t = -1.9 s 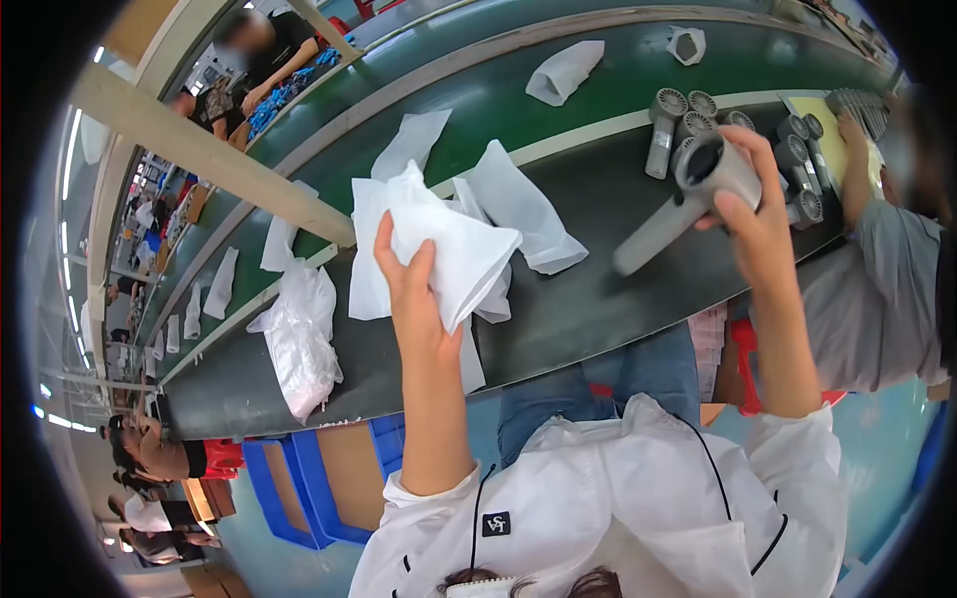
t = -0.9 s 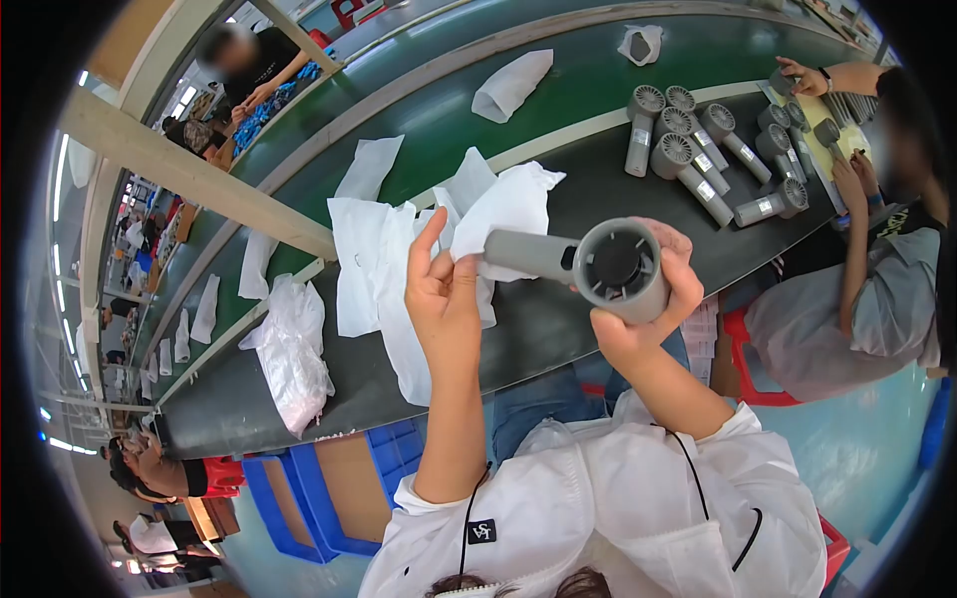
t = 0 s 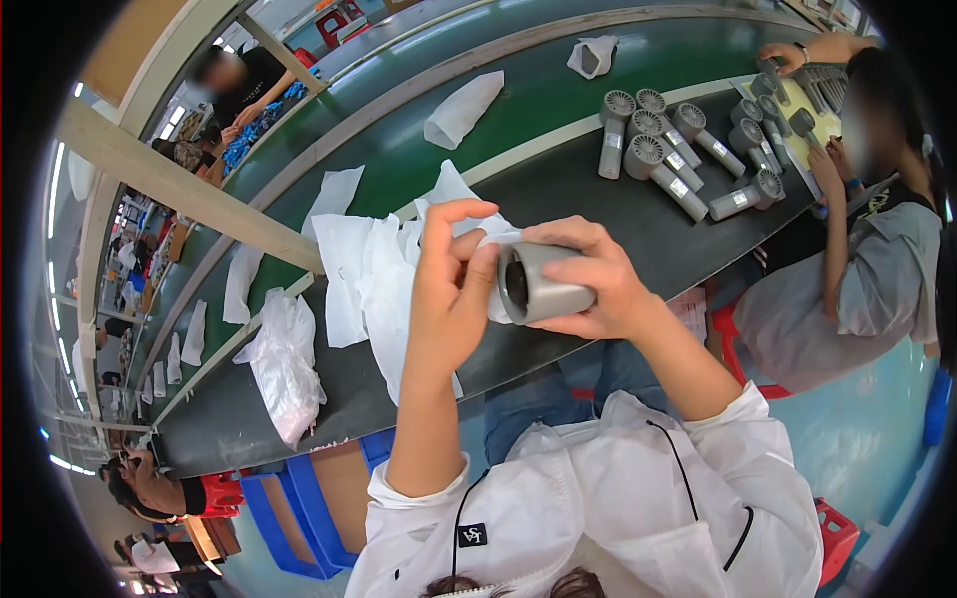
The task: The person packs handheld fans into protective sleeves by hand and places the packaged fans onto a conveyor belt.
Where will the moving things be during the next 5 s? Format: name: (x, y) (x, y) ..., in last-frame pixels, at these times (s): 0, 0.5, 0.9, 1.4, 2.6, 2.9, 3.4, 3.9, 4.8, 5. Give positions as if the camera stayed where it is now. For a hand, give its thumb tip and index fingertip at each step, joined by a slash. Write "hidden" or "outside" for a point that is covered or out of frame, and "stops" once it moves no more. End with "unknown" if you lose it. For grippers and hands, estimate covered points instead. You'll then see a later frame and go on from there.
grey handheld fan: (541, 281) (533, 290) (587, 247) (531, 234) (533, 247) (518, 269) (542, 275) (539, 341) (563, 309) (564, 330)
white protective sleeve: (493, 254) (517, 273) (535, 246) (523, 271) (546, 286) (533, 312) (561, 312) (553, 362) (528, 344) (536, 378)
left hand: (492, 246)/(484, 213) (509, 257)/(490, 233) (535, 280)/(492, 223) (546, 286)/(508, 247) (567, 311)/(518, 279) (545, 327)/(523, 290) (554, 334)/(539, 299) (545, 386)/(557, 311) (550, 338)/(526, 311) (531, 365)/(520, 349)
right hand: (533, 317)/(539, 274) (542, 315)/(525, 268) (555, 286)/(544, 208) (550, 284)/(561, 285) (555, 251)/(568, 264) (572, 311)/(581, 305) (575, 272)/(590, 275) (565, 357)/(589, 316) (565, 312)/(553, 277) (570, 329)/(556, 301)

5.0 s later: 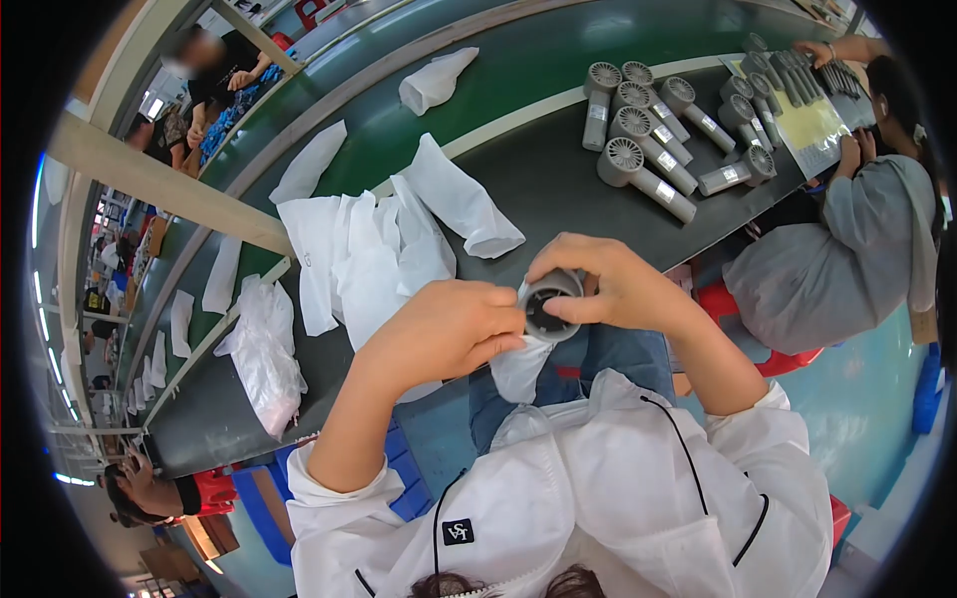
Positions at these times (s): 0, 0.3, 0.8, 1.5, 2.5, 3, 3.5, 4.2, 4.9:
white protective sleeve: (522, 359) (524, 384) (516, 378) (514, 81) (538, 9) stops
grey handheld fan: (641, 176) (641, 176) (641, 176) (641, 176) (629, 169) (685, 176) (665, 193) (579, 266) (535, 244)
white protective sleeve: (309, 265) (309, 265) (309, 265) (309, 265) (255, 268) (463, 188) (519, 135) (523, 192) (532, 261)
left hand: (517, 344)/(504, 327) (537, 352)/(525, 347) (529, 312)/(512, 323) (470, 312)/(460, 305) (263, 313)/(241, 295) (447, 218)/(451, 181) (546, 200)/(547, 168) (530, 197)/(531, 196) (513, 192)/(507, 207)
right hand: (557, 305)/(542, 276) (543, 343)/(530, 311) (528, 383)/(504, 324) (600, 50)/(586, 52) (625, 192)/(630, 144) (744, 177)/(705, 89) (687, 261)/(757, 161) (592, 291)/(570, 285) (546, 271)/(529, 210)

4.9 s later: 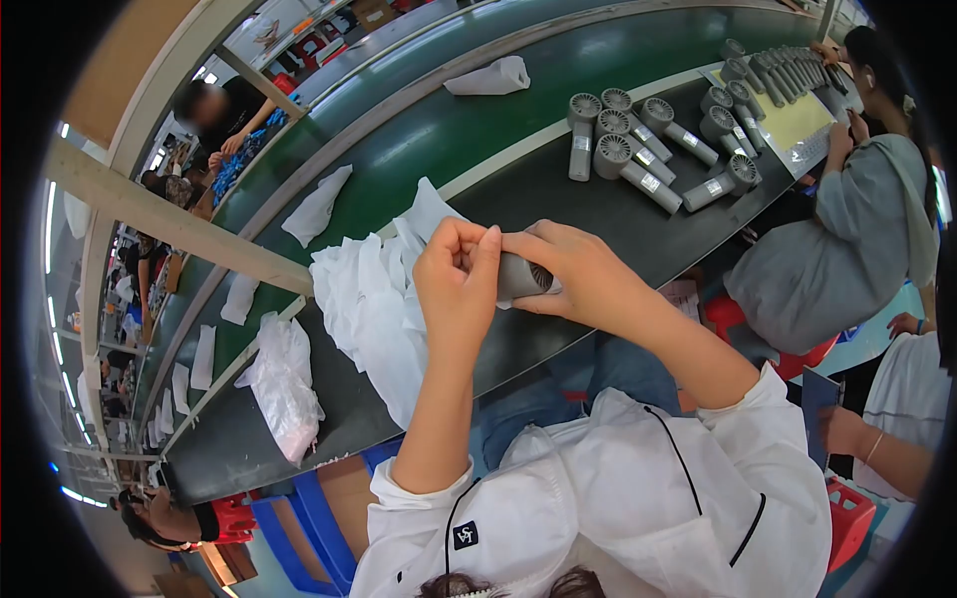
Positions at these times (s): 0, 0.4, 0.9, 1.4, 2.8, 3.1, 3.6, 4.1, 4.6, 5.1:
white protective sleeve: (490, 78) (490, 78) (490, 78) (490, 78) (490, 78) (490, 78) (490, 78) (490, 78) (490, 78) (338, 160)
grey handheld fan: (523, 277) (533, 227) (494, 238) (526, 257) (555, 298) (553, 312) hidden hidden hidden hidden
white protective sleeve: (516, 293) (528, 293) (514, 301) (537, 305) (536, 338) (539, 345) (522, 356) (529, 70) (505, 62) (460, 93)
left hand: (493, 233)/(489, 247) (548, 298)/(528, 252) (537, 299)/(503, 263) (548, 314)/(503, 267) (545, 343)/(524, 314) (536, 346)/(524, 336) (515, 323)/(505, 330) (356, 329)/(354, 336) (324, 343)/(322, 350) (322, 372)/(318, 379)
right hand: (530, 301)/(508, 248) (532, 276)/(520, 201) (532, 276)/(540, 269) (556, 274)/(577, 270) (551, 300)/(547, 269) (546, 317)/(545, 285) (527, 382)/(502, 323) (562, 39)/(558, 48) (526, 43)/(537, 40) (400, 149)/(407, 144)

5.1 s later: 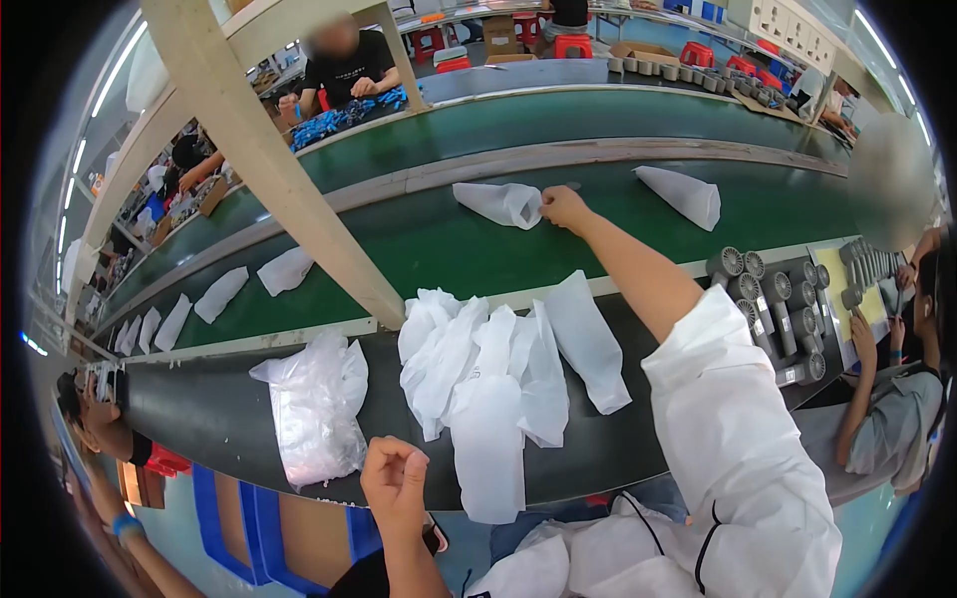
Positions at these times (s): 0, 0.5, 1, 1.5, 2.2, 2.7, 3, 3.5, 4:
white protective sleeve: (501, 203) (527, 249) stops
grey handheld fan: (749, 337) (749, 337) (749, 337) (749, 337) (749, 337) (799, 340) (801, 384) (706, 419) (716, 398)
white protective sleeve: (487, 431) (487, 431) (469, 423) (600, 407) (671, 449) (669, 410) (688, 432) (683, 422) (689, 431)
left hand: (424, 450)/(414, 456) (449, 458)/(434, 452) (460, 441)/(415, 421) (599, 411)/(553, 387) (679, 437)/(680, 433) (687, 374)/(677, 386) (716, 375)/(706, 394) (724, 384)/(702, 410) (703, 407)/(695, 378)
right hand: (538, 210)/(546, 208) (590, 284)/(612, 287) (595, 505)/(605, 450) (639, 483)/(645, 438) (739, 369)/(750, 351) (810, 346)/(822, 299) (819, 420)/(840, 365) (701, 454)/(726, 410) (711, 427)/(720, 387)

